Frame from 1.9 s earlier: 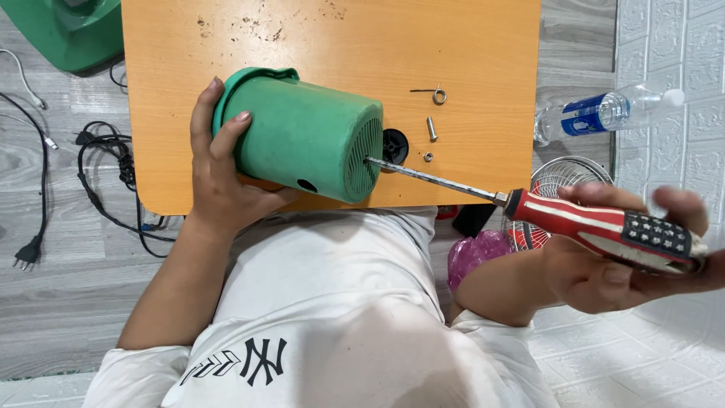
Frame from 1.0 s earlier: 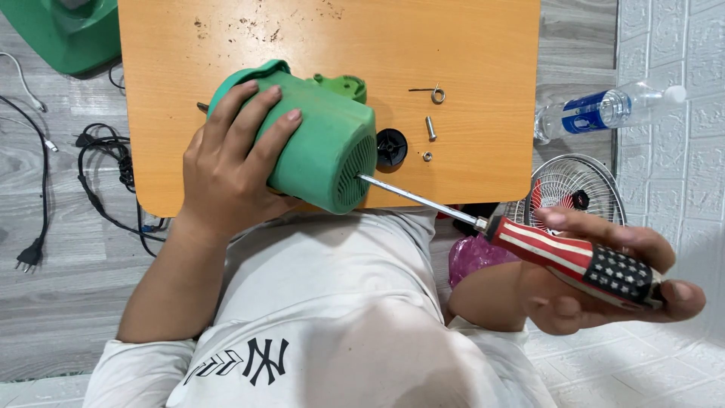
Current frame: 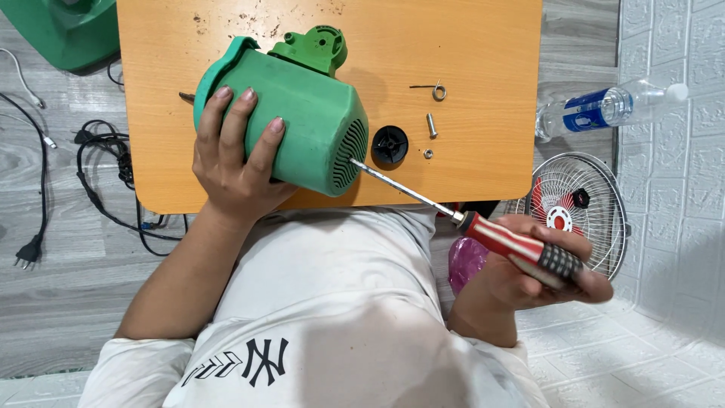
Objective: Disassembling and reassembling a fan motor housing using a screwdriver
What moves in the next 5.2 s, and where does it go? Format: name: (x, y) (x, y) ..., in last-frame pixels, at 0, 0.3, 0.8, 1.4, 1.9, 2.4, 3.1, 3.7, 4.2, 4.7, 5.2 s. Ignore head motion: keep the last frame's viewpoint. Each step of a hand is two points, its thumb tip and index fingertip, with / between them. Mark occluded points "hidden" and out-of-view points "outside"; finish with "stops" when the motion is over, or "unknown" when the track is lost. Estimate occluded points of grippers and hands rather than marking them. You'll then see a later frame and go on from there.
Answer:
screwdriver with American flag handle: (473, 226) (478, 218) (479, 219) (482, 220) (474, 224) (482, 211) (476, 215) (477, 212) (481, 210) (483, 207) (509, 209)
left hand: (318, 136)/(285, 118) (311, 135)/(289, 121) (316, 136)/(291, 123) (315, 139)/(279, 118) (311, 143)/(256, 106) (310, 144)/(262, 107) stops
right hand: (532, 286)/(603, 274) (544, 279)/(611, 266) (549, 286)/(601, 244) (549, 280)/(636, 276) (527, 283)/(603, 281) (544, 266)/(623, 258) (553, 278)/(595, 235) (546, 271)/(615, 252) (552, 273)/(596, 242) (546, 265)/(600, 230) (594, 261)/(633, 234)

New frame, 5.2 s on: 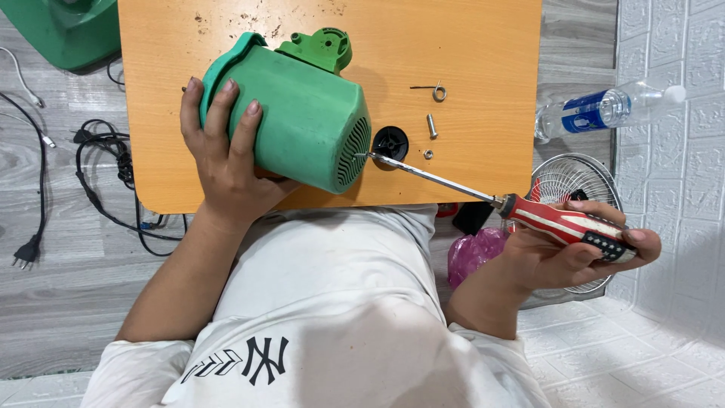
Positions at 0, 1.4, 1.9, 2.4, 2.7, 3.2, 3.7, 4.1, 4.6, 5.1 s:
green fan motor housing: (289, 113) (306, 106) (315, 106) (315, 106) (315, 106) (315, 106) (315, 106) (315, 106) (319, 111) (314, 107)
screwdriver with American flag handle: (510, 206) (530, 211) (511, 223) (504, 218) (532, 186) (499, 121) (495, 114) stops
small silver screw: (364, 155) (392, 159) (358, 188) (351, 182) (341, 180) (279, 225) (239, 223) (198, 220) (228, 116) (210, 108)
left hand: (320, 144)/(263, 105) (334, 173)/(307, 125) (367, 207)/(356, 161) (342, 191)/(340, 180) (338, 190)/(334, 177) (289, 225)/(302, 240) (376, 402)/outside (207, 239)/(231, 248) (292, 120)/(244, 130) (254, 107)/(231, 113)
right hand: (595, 257)/(634, 231) (622, 257)/(658, 233) (614, 271)/(643, 222) (605, 262)/(634, 218) (608, 219)/(646, 214) (501, 159)/(524, 176) (487, 159)/(501, 165) (485, 157)/(500, 157) (445, 166)/(469, 156) (327, 187)/(374, 93)

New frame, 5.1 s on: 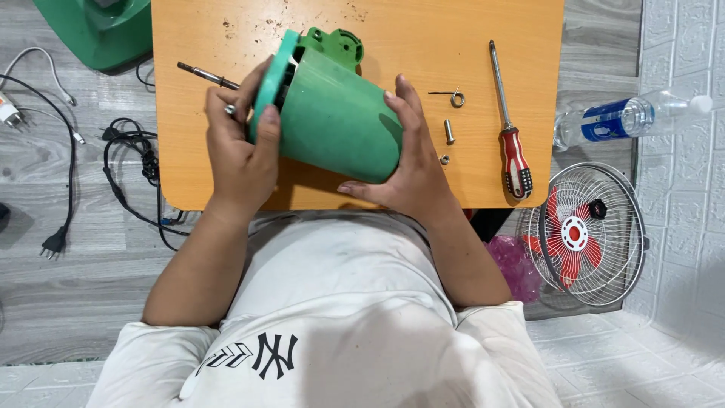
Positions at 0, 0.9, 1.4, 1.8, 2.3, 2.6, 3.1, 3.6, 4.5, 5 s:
green fan motor housing: (328, 111) (318, 109) (304, 106) (301, 107) (300, 110) (298, 112) (301, 109) (299, 109) (292, 99) (295, 97)
small silver screw: (230, 110) (208, 97) (206, 96) (207, 96) (212, 99) (211, 100) (211, 107) (233, 128) (289, 131) (294, 132)
left hand: (271, 110)/(250, 116) (249, 105)/(227, 109) (217, 98)/(226, 108) (219, 96)/(230, 106) (243, 107)/(234, 108) (266, 127)/(232, 102) (270, 127)/(232, 106) (286, 140)/(250, 129) (349, 148)/(292, 123) (315, 131)/(295, 125)
right hand: (339, 189)/(387, 99) (326, 169)/(362, 124) (317, 161)/(340, 115) (309, 162)/(336, 117) (305, 166)/(324, 121) (304, 169)/(323, 128) (310, 165)/(329, 120) (306, 171)/(326, 114) (343, 187)/(335, 140) (296, 151)/(302, 134)

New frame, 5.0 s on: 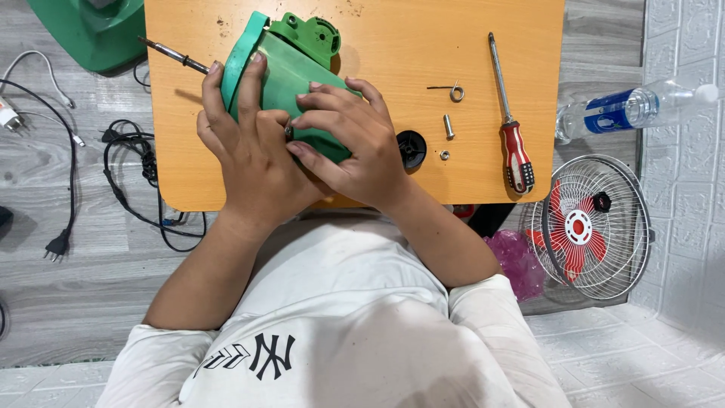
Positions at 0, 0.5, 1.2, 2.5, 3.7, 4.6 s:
screwdriver with American flag handle: (509, 117) (509, 117) (509, 117) (536, 126) (430, 181) (427, 174)
small silver screw: (289, 129) (294, 133) (301, 139) (295, 137) (299, 149) (304, 163)
left hand: (310, 127)/(290, 121) (328, 145)/(294, 118) (304, 140)/(298, 141) (296, 138)/(293, 139) (302, 145)/(300, 148) (306, 160)/(305, 161)
right hand: (291, 148)/(296, 131) (289, 132)/(293, 121) (298, 144)/(313, 132) (547, 167)/(585, 165) (494, 206)/(524, 187) (495, 178)/(513, 160)

